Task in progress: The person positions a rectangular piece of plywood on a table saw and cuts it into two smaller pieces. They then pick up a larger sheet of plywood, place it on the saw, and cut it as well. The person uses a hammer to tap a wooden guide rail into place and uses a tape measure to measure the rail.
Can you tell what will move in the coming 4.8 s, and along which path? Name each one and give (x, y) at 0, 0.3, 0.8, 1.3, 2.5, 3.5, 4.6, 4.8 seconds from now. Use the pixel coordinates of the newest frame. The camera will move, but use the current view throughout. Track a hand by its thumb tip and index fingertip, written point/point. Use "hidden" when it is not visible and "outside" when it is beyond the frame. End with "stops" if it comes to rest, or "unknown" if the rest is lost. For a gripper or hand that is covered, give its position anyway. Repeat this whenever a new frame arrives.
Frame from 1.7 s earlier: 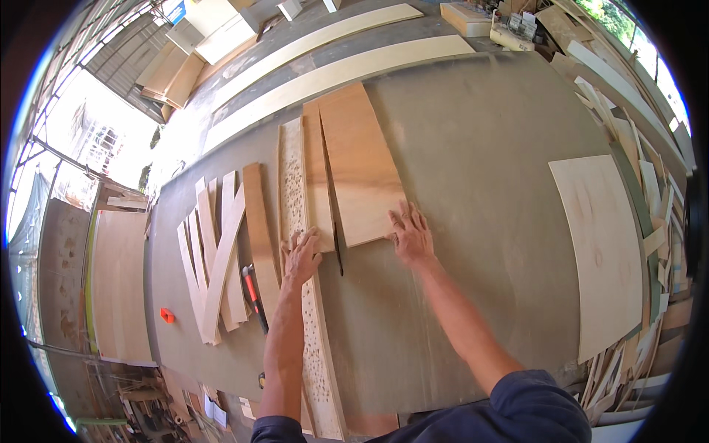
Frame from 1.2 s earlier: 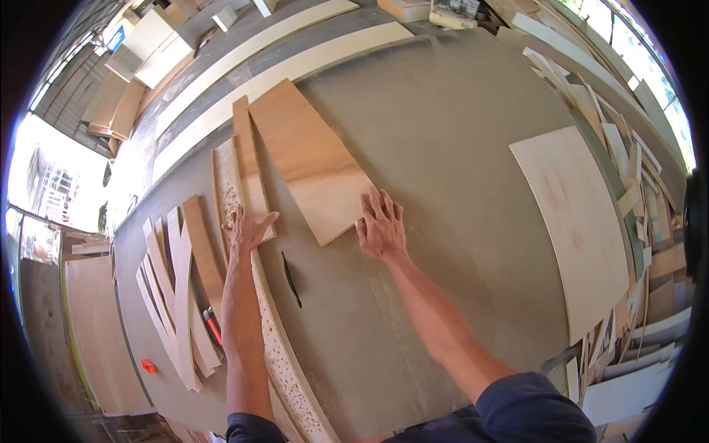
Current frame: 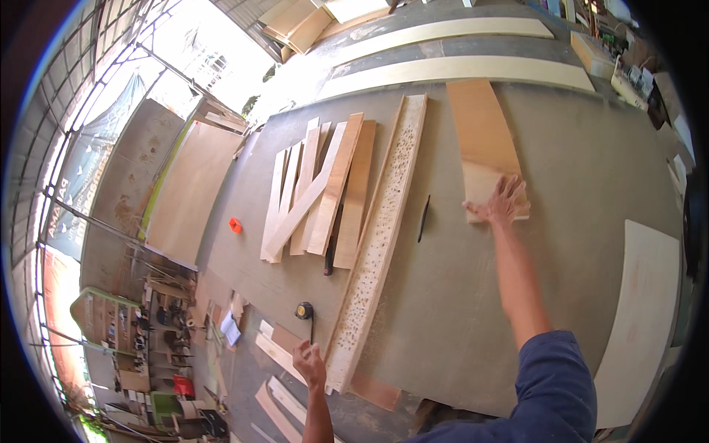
brown plywood panel: (487, 144) (510, 204) (499, 295) (415, 380) (392, 352) (402, 319) (422, 260) (425, 249)
left hand: (316, 346)/(308, 341) (425, 346)/(412, 337) (430, 365)/(421, 352) (350, 442)/(336, 430) (361, 425)/(356, 422) (368, 397)/(370, 403) (389, 341)/(390, 351) (395, 329)/(395, 337)
right hand: (467, 207)/(506, 175) (471, 285)/(522, 257) (483, 366)/(499, 358) (406, 440)/(406, 438) (427, 326)/(443, 314) (440, 287)/(455, 275) (458, 217)/(467, 210) (461, 203)/(471, 196)

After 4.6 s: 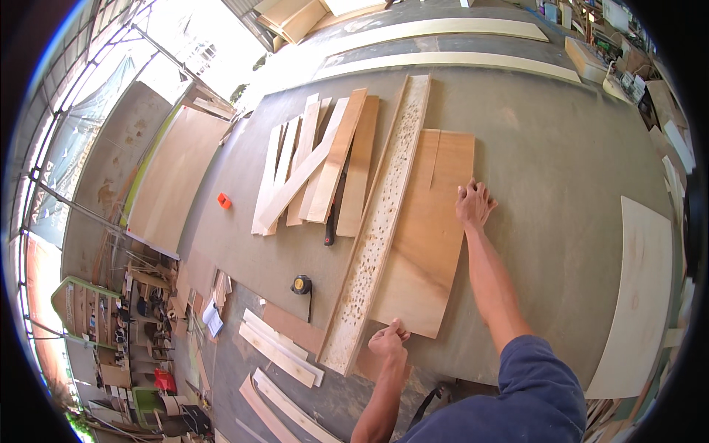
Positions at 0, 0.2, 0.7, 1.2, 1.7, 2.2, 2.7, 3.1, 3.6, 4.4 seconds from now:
brown plywood panel: (430, 230) (432, 219) (436, 199) (439, 196) (441, 183) (444, 162) (448, 144) (452, 135) (477, 119) (485, 110)
narrow plywood strip: hidden hidden hidden hidden hidden hidden hidden hidden (432, 121) (410, 102)
left hand: (396, 318)/(396, 328) (402, 304)/(402, 312) (407, 283)/(408, 291) (398, 286)/(388, 264) (386, 272)/(397, 241) (394, 244)/(402, 214) (401, 220)/(407, 194) (405, 207)/(409, 182) (410, 179)/(415, 154) (397, 113)/(392, 122)
right hand: (464, 189)/(472, 183) (466, 176)/(475, 170) (464, 174)/(477, 159) (432, 296)/(446, 269) (437, 281)/(448, 255) unknown

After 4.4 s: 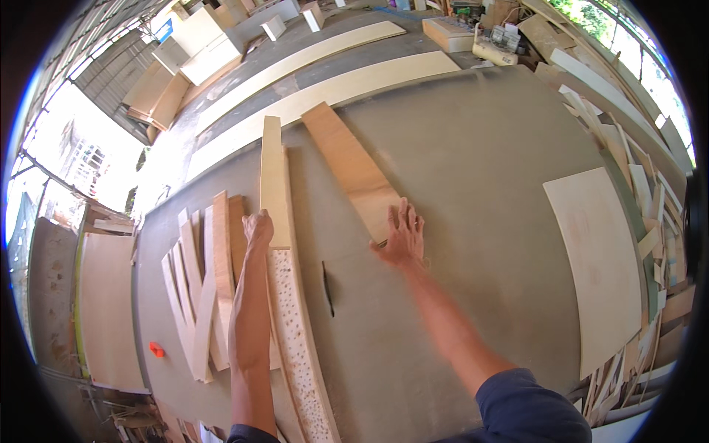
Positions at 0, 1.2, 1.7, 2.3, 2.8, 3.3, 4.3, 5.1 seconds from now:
brown plywood panel: (352, 168) (418, 355) outside (357, 435) (354, 405) (351, 387) (347, 380) (335, 346)
narrow plywood strip: (274, 183) (203, 280) stops
left hand: (261, 212)/(261, 222) (427, 440)/(403, 431) outside outside outside outside outside (356, 431)/(359, 433)
right hand: (374, 241)/(394, 206) outside/(423, 418) (412, 389)/(406, 390) (368, 402)/(373, 394) (360, 372)/(367, 369) (359, 350)/(364, 348) (355, 349)/(361, 342) (345, 308)/(351, 305)

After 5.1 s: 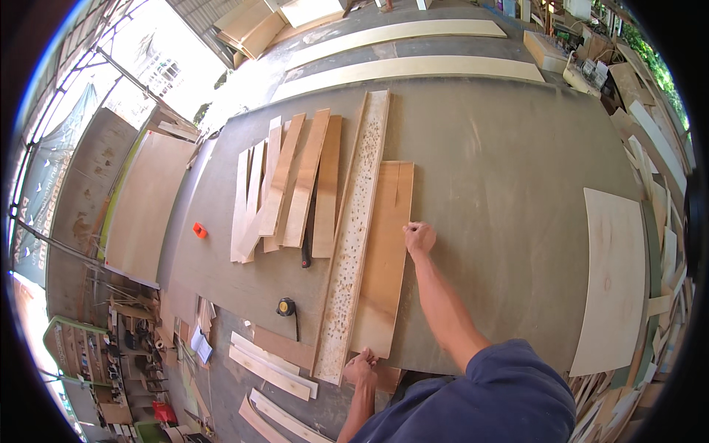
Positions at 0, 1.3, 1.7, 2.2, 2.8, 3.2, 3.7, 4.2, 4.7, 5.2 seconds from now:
brown plywood panel: (384, 257) (396, 205) (397, 201) (395, 192) (399, 190) (398, 181) stops
left hand: (365, 348)/(366, 351) (378, 285)/(379, 290) (380, 282)/(381, 286) (381, 265)/(382, 268) (366, 275)/(374, 248) (368, 268)/(373, 241) stops
right hand: (405, 228)/(410, 228) (409, 222)/(411, 224) (407, 264)/(409, 266) (402, 269)/(406, 255) stops

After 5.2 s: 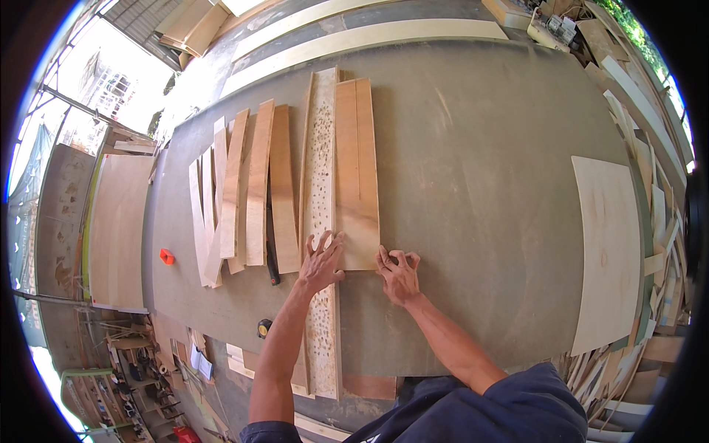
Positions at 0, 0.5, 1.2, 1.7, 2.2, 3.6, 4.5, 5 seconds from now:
brown plywood panel: (357, 172) (356, 172) (356, 163) (357, 147) (365, 128) (383, 96) (246, 183) (246, 183)
narrow plywood strip: hidden hidden hidden hidden (345, 128) (237, 138) (226, 186) (226, 186)
left hand: (340, 276)/(340, 247) (340, 275)/(340, 245) (338, 262)/(339, 234) (338, 239)/(339, 209) (337, 202)/(337, 175) (227, 209)/(220, 207) (315, 386)/(314, 386) (378, 407)/(376, 405)
right hand: (382, 273)/(378, 257) (381, 272)/(377, 256) (385, 259)/(378, 244) (384, 232)/(377, 220) (387, 195)/(383, 180) (404, 154)/(415, 142) (264, 285)/(270, 265) (472, 328)/(474, 317)

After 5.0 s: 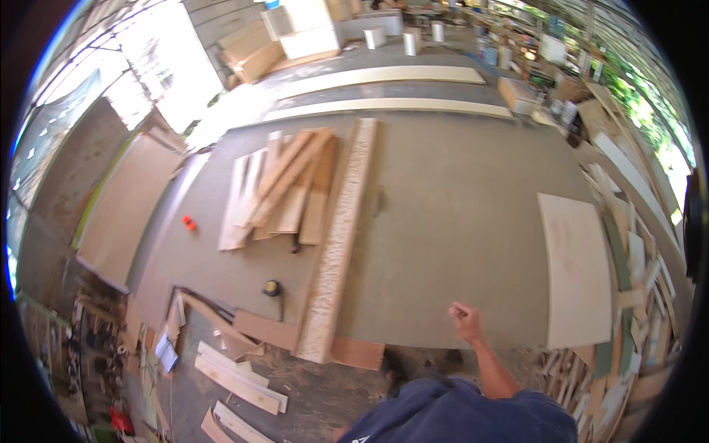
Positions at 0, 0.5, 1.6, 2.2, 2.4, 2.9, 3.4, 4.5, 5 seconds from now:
long wooden guide rail: (340, 233) (340, 233) (340, 233) (338, 233) (339, 235) (350, 249) (349, 237) (329, 233) (316, 237)
orange and black hammer: (297, 235) (297, 235) (297, 235) (297, 235) (297, 235) (297, 235) (297, 235) (300, 229) (265, 216)
left hand: (348, 418)/(346, 419) (388, 374)/(387, 375) (343, 393)/(337, 394) (335, 335)/(300, 311) (333, 333)/(300, 311) (338, 346)/(330, 329) (323, 334)/(327, 332) (308, 241)/(298, 236) (265, 222)/(260, 231)
right hand: (451, 310)/(453, 306) (583, 338)/(589, 343) (558, 348)/(552, 344) (372, 352)/(373, 351) (368, 346)/(369, 345) (349, 369)/(359, 366) (316, 351)/(336, 357) (302, 349)/(316, 330) (295, 350)/(305, 325)

